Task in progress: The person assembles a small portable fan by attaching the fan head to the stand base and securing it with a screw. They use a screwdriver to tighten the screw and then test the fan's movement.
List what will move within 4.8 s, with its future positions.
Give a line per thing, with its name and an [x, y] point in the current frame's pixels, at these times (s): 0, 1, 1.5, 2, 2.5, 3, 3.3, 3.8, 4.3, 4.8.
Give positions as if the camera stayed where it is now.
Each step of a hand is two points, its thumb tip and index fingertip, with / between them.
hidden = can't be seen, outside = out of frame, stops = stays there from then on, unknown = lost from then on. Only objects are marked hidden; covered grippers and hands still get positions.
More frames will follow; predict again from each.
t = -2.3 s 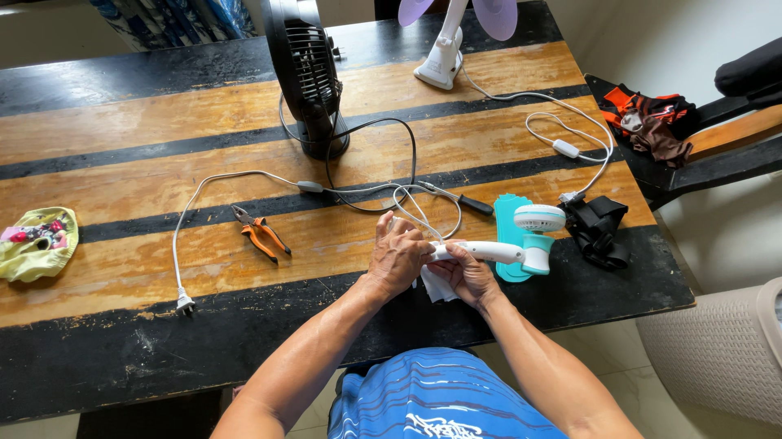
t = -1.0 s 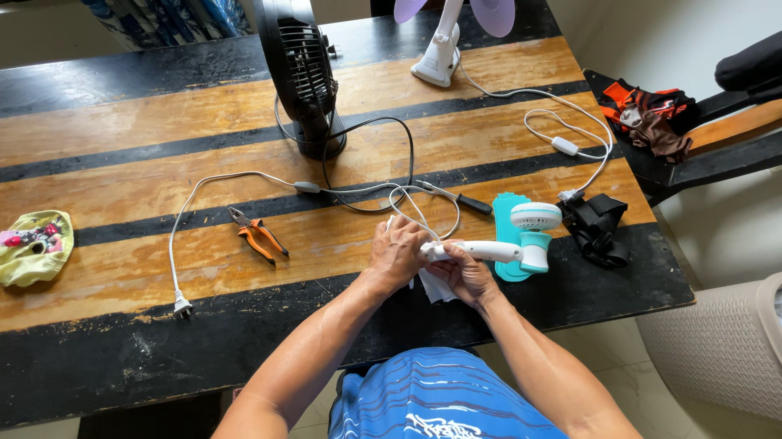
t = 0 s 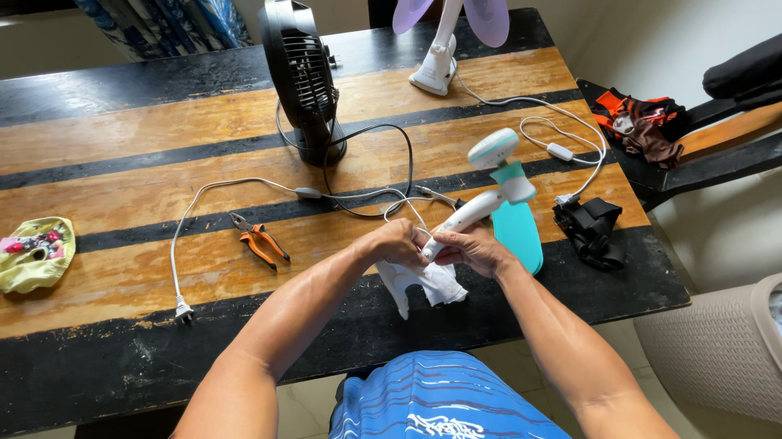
white and teal clip fan: [470, 212] [450, 202] [464, 198] [472, 208] [480, 212] [487, 212] [485, 211] [483, 210] [482, 208] [450, 191]
left hand: [424, 266]/[430, 259] [423, 272]/[428, 255] [427, 259]/[422, 251] [431, 264]/[422, 249] [425, 258]/[419, 227] [420, 244]/[410, 235] [418, 244]/[410, 225] [418, 242]/[408, 225] [416, 242]/[408, 232] [417, 247]/[406, 243]
right hand: [438, 235]/[432, 237] [425, 237]/[425, 235] [432, 244]/[427, 226] [435, 250]/[432, 229] [444, 250]/[438, 229] [447, 246]/[442, 224] [445, 246]/[440, 223] [444, 245]/[440, 223] [443, 242]/[438, 221] [420, 223]/[416, 217]

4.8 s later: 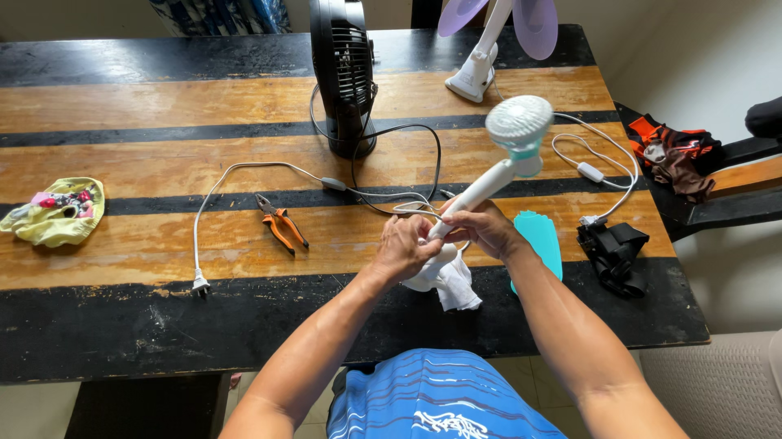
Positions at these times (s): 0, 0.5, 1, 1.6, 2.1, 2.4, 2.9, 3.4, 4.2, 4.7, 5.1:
white and teal clip fan: [480, 190] [439, 194] [431, 194] [431, 201] stops
black-handled screwdriver: [482, 201] [482, 201] [482, 201] [442, 179] [472, 199] [482, 201] [452, 191] [440, 187] [403, 164] [318, 138] [339, 154]
left hand: [441, 243]/[429, 238] [425, 244]/[423, 248] stops
right hand: [447, 219]/[442, 213] [420, 220]/[423, 220] [418, 214]/[422, 215] [468, 207]/[474, 200] [494, 227]/[501, 220] [501, 226]/[506, 219] [485, 205]/[485, 197] [477, 204]/[475, 198] [447, 200]/[448, 183] [414, 207]/[406, 188] [423, 209]/[415, 183]

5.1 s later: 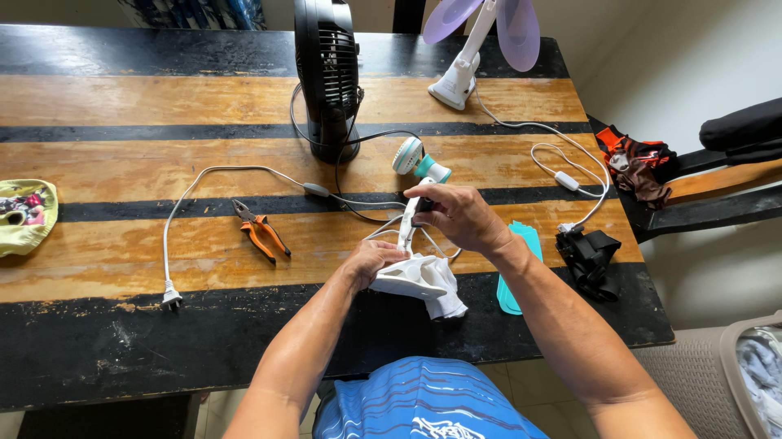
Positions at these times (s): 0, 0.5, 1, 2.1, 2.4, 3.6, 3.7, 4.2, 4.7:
right hand: [413, 218]/[405, 192] [410, 210]/[404, 190] [409, 207]/[402, 182] [401, 214]/[396, 191] [406, 211]/[396, 184] [408, 200]/[398, 174] stops

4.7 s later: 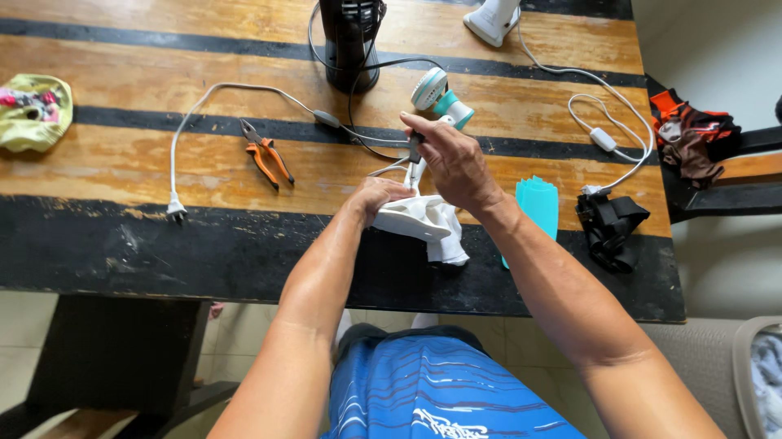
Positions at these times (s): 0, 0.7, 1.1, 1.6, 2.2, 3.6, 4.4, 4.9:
right hand: [416, 142]/[404, 114] [404, 148]/[397, 117] [402, 147]/[389, 117] [410, 143]/[401, 118] [407, 145]/[399, 118] [413, 144]/[405, 113] [416, 136]/[419, 110] [406, 140]/[410, 113]

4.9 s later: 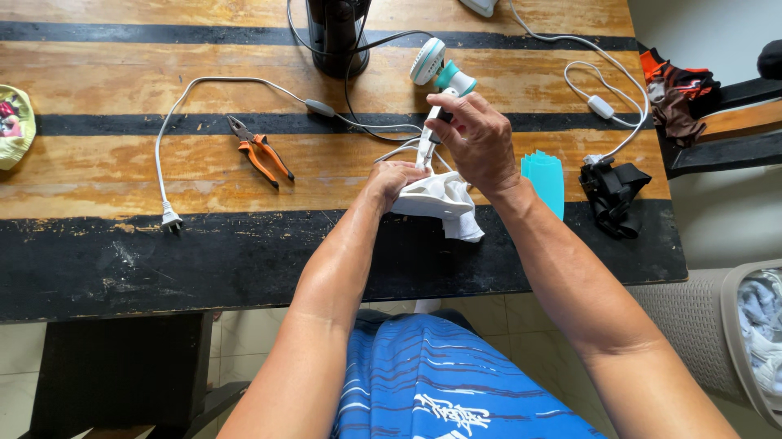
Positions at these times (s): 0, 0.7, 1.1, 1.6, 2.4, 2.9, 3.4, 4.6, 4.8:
black-handled screwdriver: [436, 134] [436, 135] [433, 138] [437, 136] [442, 138] [465, 139] [488, 172] [501, 163] [499, 163]
left hand: [429, 172]/[426, 172] [426, 171]/[423, 170] [426, 171]/[425, 171] [426, 172]/[425, 174] [425, 175]/[424, 174] [419, 173]/[419, 173] [425, 179]/[417, 168] [419, 158]/[427, 158] [416, 164]/[416, 160]
right hand: [426, 126]/[431, 96] [431, 127]/[427, 93] [436, 129]/[423, 97] [440, 128]/[434, 90] [440, 126]/[448, 112] [479, 144]/[485, 125] [494, 177]/[497, 167] [508, 171]/[506, 156] [507, 173]/[505, 158]

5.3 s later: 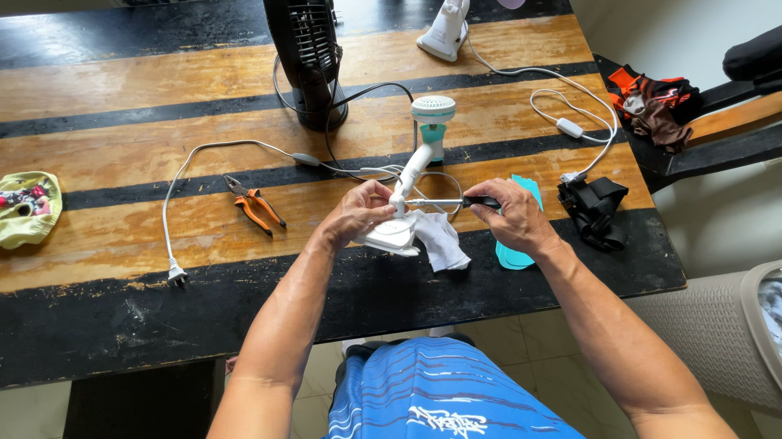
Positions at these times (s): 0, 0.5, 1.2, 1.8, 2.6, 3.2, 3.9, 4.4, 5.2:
white and teal clip fan: [414, 167] [419, 164] [420, 163] [416, 163] [407, 169] [394, 162] stops
black-handled screwdriver: [464, 201] [466, 213] [462, 215] [451, 216] [439, 218] [401, 191] [404, 189] [400, 198] [411, 205]
left hand: [396, 209]/[393, 197] [398, 208]/[396, 197] [405, 210]/[395, 192] [402, 206]/[391, 193] [389, 207]/[384, 202] [367, 196]/[365, 190] [368, 198]/[364, 189] [370, 199]/[365, 190] [372, 200]/[370, 192]
right hand: [472, 209]/[469, 196] [473, 219]/[470, 207] [469, 221]/[468, 212] [456, 231]/[461, 213] [442, 222]/[447, 221] [409, 200]/[406, 180] [408, 204]/[419, 185] [404, 210]/[420, 205] [409, 218]/[419, 208]

